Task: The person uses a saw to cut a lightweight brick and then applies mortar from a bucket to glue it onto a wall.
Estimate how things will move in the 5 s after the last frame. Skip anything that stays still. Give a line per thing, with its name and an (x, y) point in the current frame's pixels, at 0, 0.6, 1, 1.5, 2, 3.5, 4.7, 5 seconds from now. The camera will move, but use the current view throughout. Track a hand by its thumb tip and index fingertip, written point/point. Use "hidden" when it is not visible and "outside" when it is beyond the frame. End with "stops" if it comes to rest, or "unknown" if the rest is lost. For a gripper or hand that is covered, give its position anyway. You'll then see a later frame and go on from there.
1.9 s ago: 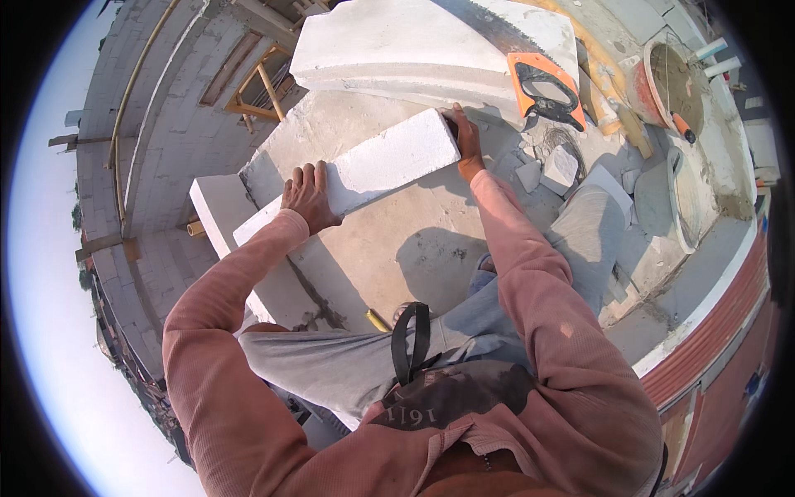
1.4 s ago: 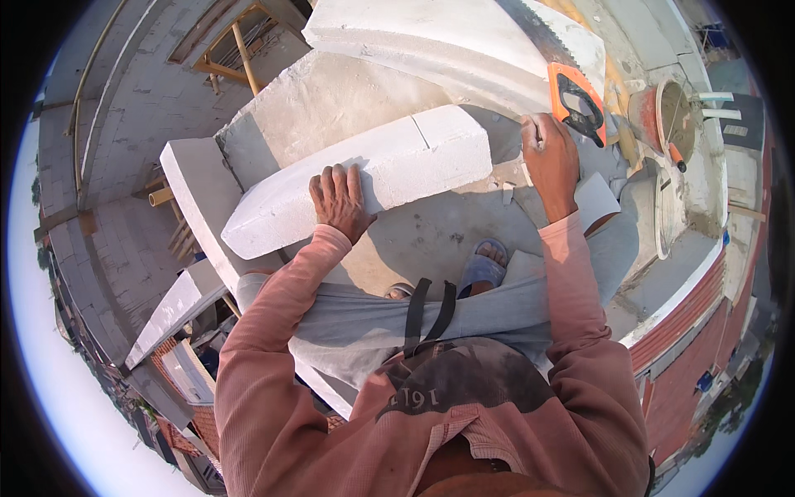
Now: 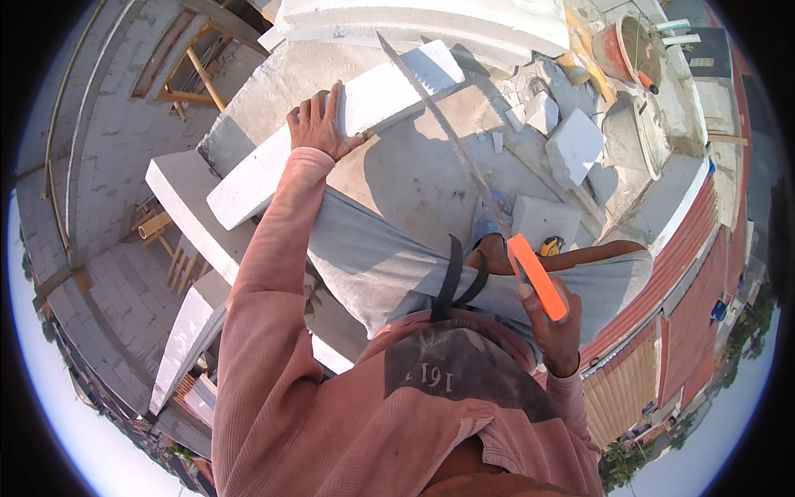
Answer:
hand saw with orange handle: (478, 186) (477, 210) (491, 180) (526, 132) (480, 139) (470, 216) (461, 172) (467, 172)
left hand: (368, 139)/(337, 83) (368, 147)/(340, 90) (371, 135)/(341, 83) (357, 137)/(333, 80) (343, 148)/(340, 81) (348, 117)/(328, 67) (355, 120)/(336, 71) (358, 119)/(336, 73)
right hand: (522, 290)/(531, 299) (518, 312)/(524, 315) (534, 267)/(547, 270) (578, 244)/(579, 241) (532, 218)/(546, 226) (495, 308)/(501, 308) (483, 251)/(490, 252) (499, 246)/(505, 246)

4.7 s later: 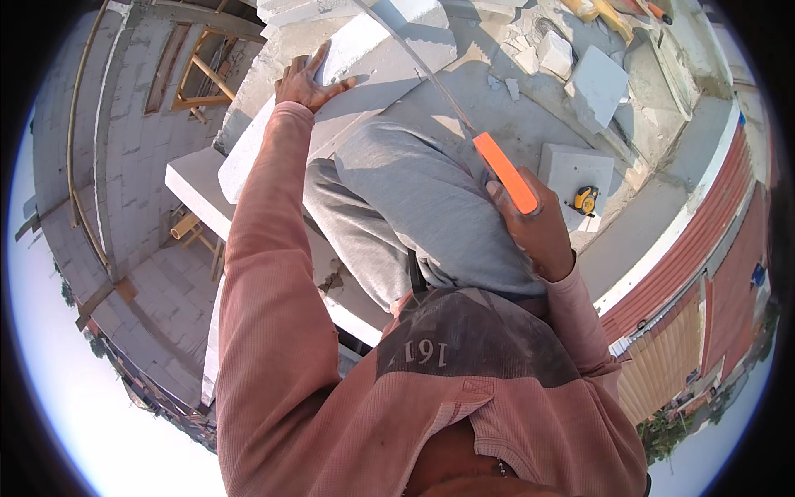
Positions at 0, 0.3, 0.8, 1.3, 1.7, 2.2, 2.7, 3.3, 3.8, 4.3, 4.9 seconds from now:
long white lightweight brick: (338, 93) (338, 88) (346, 102) (345, 106) (347, 99) (351, 87) (346, 90) (335, 98) (336, 96) (335, 94) (356, 78)
hand saw with orange handle: (462, 118) (471, 119) (467, 117) (463, 93) (470, 112) (462, 97) (458, 98) (507, 141) (500, 135) (482, 111) (468, 102)
left hand: (351, 87)/(323, 44) (354, 86)/(324, 46) (392, 107)/(347, 65) (404, 96)/(358, 47) (396, 95)/(349, 49) (403, 94)/(353, 51) (395, 93)/(346, 53) (387, 94)/(334, 54) (380, 98)/(341, 53) (373, 90)/(337, 51) (392, 85)/(336, 45)
right hand: (498, 202)/(508, 202) (517, 195)/(524, 195) (503, 186)/(516, 188) (502, 141)/(507, 141) (519, 175)/(520, 173) (511, 160)/(511, 158) (514, 159)/(516, 155) (577, 223)/(580, 222) (567, 207)/(569, 207) (552, 168)/(553, 169) (529, 169)/(530, 164)

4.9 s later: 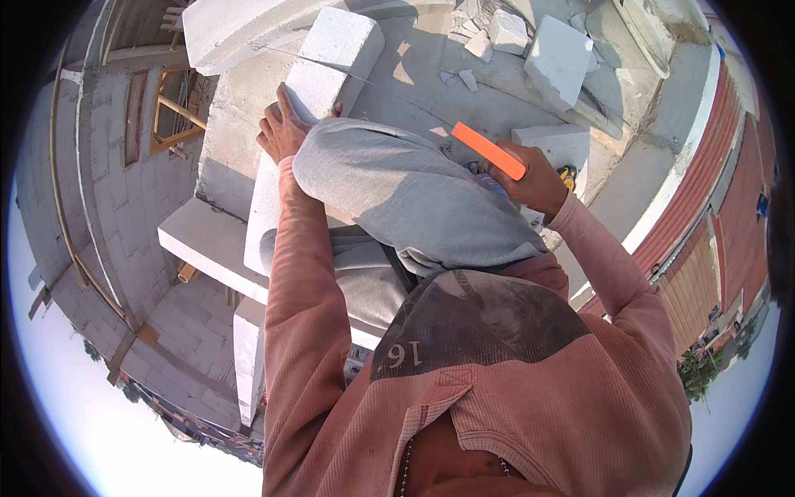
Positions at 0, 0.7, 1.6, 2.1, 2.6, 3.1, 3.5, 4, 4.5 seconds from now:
long white lightweight brick: (304, 112) (299, 103) (285, 112) (266, 121) (238, 95) (233, 93) (283, 117) (296, 113) (298, 111)
hand saw with orange handle: (422, 109) (579, 156) (587, 68) (634, 77) (527, 62) stops
claw hammer with yellow handle: hidden hidden hidden hidden (446, 269) (449, 267) (533, 257) (488, 60) (406, 111)
left hand: (342, 109)/(277, 83) (324, 109)/(266, 83) (291, 124)/(242, 96) (276, 129)/(236, 99) (274, 111)/(231, 91) (269, 112)/(226, 93) (293, 117)/(243, 92) (308, 115)/(256, 82) (315, 118)/(264, 84)
right hand: (493, 175)/(495, 169) (599, 251)/(603, 248) (546, 158)/(555, 143) (566, 155)/(570, 148) (443, 268)/(445, 273) (436, 251)/(440, 254) (516, 252)/(522, 254) (500, 67)/(468, 87) (438, 90)/(414, 98)

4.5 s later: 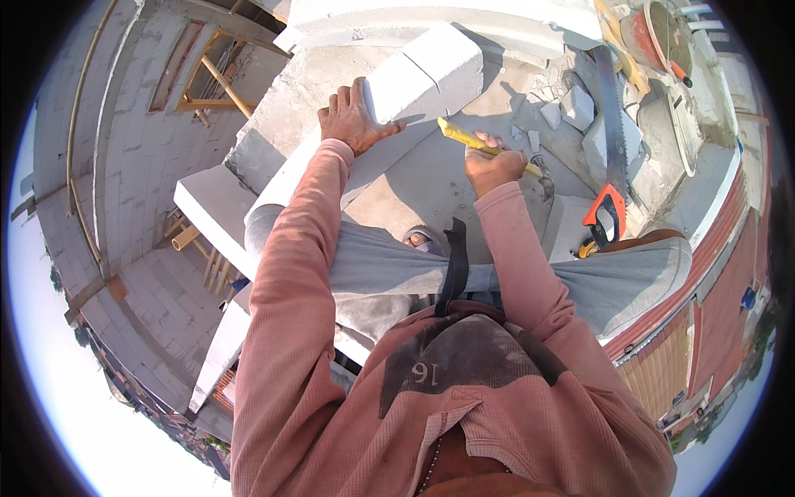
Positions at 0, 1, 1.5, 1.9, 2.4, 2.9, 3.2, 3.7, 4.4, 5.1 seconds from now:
long white lightweight brick: (373, 118) (365, 148) (382, 138) (378, 178) (399, 178) (383, 186) (323, 270) stops
small white brick piece: hidden (468, 71) (468, 71) (468, 71) (463, 82) (443, 65) (477, 124) (222, 342) hidden hidden
claw hammer with yellow handle: (499, 154) (527, 168) (510, 144) (493, 191) stops
left hand: (396, 130)/(355, 79) (403, 147)/(366, 91) (420, 152)/(384, 95) (433, 185)/(416, 120) (483, 185)/(474, 123) (502, 170)/(486, 129) (485, 201)/(456, 186) (530, 392)/(465, 378) (446, 354)/(420, 359) (436, 338)/(419, 348)
right hand: (516, 142)/(498, 144) (536, 152)/(523, 160) (503, 120)/(489, 132) (520, 42)/(525, 41) (451, 110)/(460, 46) (489, 23)/(480, 29) (560, 86)/(510, 117) (228, 370)/(181, 238) unknown

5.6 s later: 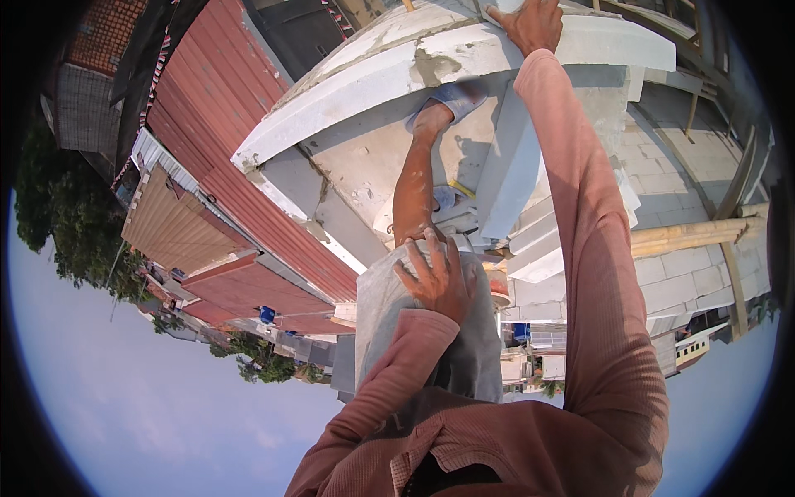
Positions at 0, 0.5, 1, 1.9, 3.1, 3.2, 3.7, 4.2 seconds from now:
small white brick piece: hidden hidden hidden outside (531, 109) (531, 169) (555, 275) (564, 248)
left hand: (470, 266)/(448, 238) (466, 266)/(448, 240) (470, 266)/(455, 234) outside (574, 136)/(489, 57) (558, 203)/(501, 132) (565, 285)/(566, 253) (577, 257)/(577, 228)

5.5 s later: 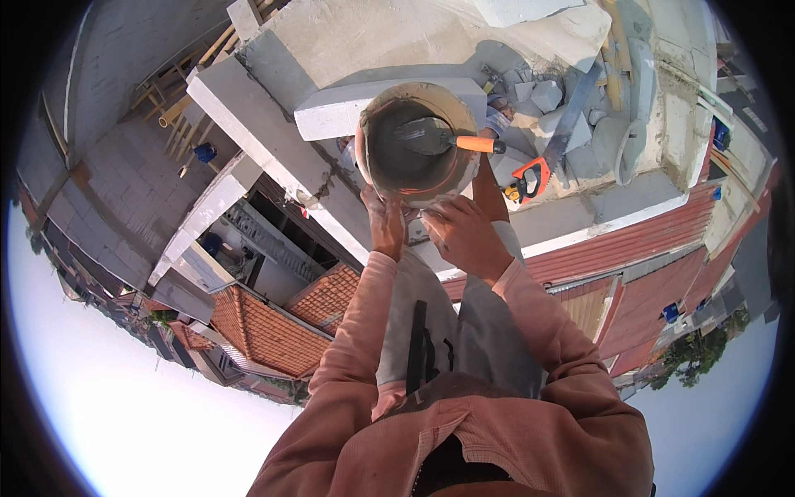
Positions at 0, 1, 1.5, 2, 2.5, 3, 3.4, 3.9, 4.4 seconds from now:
orange mortar bucket: (416, 143) (415, 140) (316, 164) (275, 192) (257, 225) (301, 265) (319, 259) (305, 256) (275, 254)
trowel with orange handle: (447, 139) (456, 138) (380, 128) (305, 177) (266, 172) (253, 164) (244, 165) (247, 159) (246, 159)
left hand: (398, 192)/(383, 184) (383, 182)/(379, 164) (325, 208)/(288, 180) (300, 233)/(294, 221) (287, 250)/(286, 246) (330, 288)/(330, 284) (348, 285)/(346, 281) (332, 283)/(331, 279) (302, 276)/(302, 272)
right hand: (434, 234)/(429, 219) (460, 156)/(456, 136) (400, 130)/(393, 119) (319, 189)/(335, 162) (275, 180)/(286, 166) (265, 171)/(259, 158) (260, 172)/(253, 161) (261, 164)/(257, 158) (251, 166)/(258, 153)

